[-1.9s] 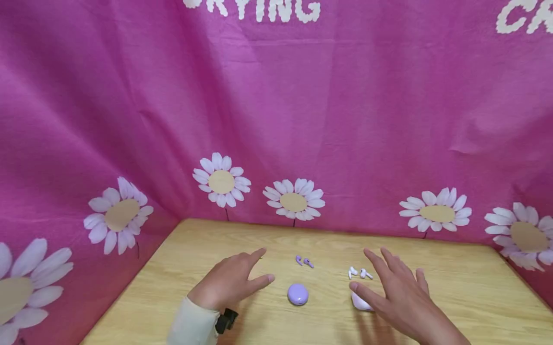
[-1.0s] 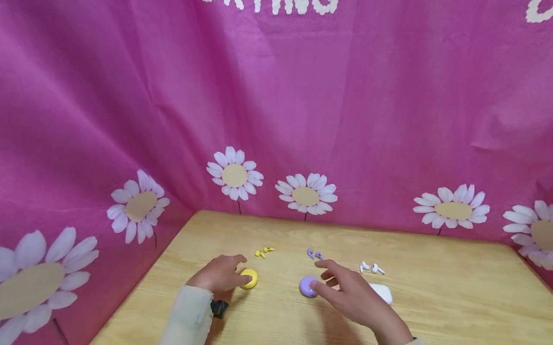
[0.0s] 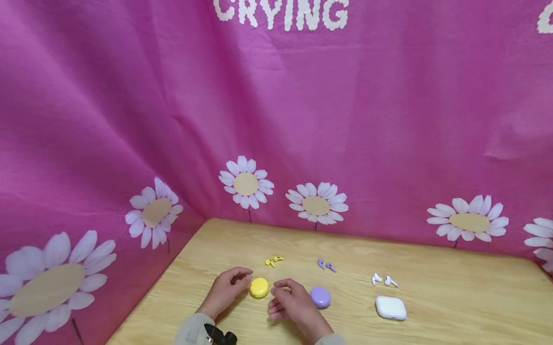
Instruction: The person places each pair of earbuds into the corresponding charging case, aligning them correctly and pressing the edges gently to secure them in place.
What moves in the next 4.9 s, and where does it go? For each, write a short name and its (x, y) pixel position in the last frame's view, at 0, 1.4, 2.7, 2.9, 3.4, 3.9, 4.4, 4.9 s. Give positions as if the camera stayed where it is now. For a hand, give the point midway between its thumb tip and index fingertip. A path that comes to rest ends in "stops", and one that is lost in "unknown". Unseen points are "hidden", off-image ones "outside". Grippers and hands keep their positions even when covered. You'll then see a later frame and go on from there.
yellow charging case: (259, 287) (262, 276) (268, 275) stops
left hand: (257, 269) (270, 270) stops
right hand: (275, 283) (270, 274) (272, 269) stops

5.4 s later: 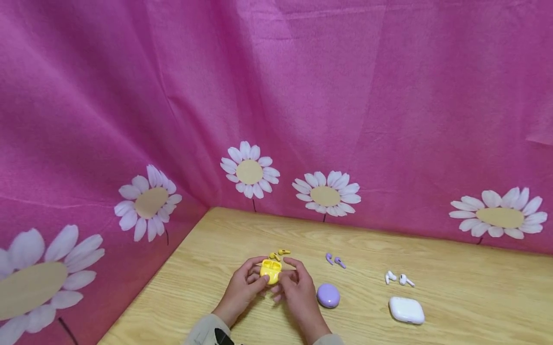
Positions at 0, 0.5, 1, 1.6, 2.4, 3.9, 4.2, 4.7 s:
right hand: (285, 261) (294, 252) (288, 247) (287, 251) (289, 251) (284, 254) (285, 250) (288, 250)

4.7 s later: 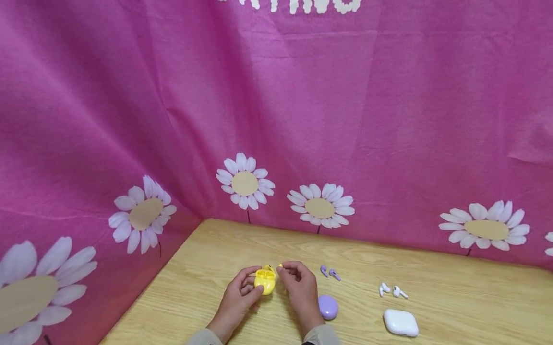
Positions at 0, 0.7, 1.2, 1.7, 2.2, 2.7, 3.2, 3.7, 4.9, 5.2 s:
yellow earbud: (281, 266) (281, 268) (277, 270) (273, 269) (271, 272) (270, 276) stops

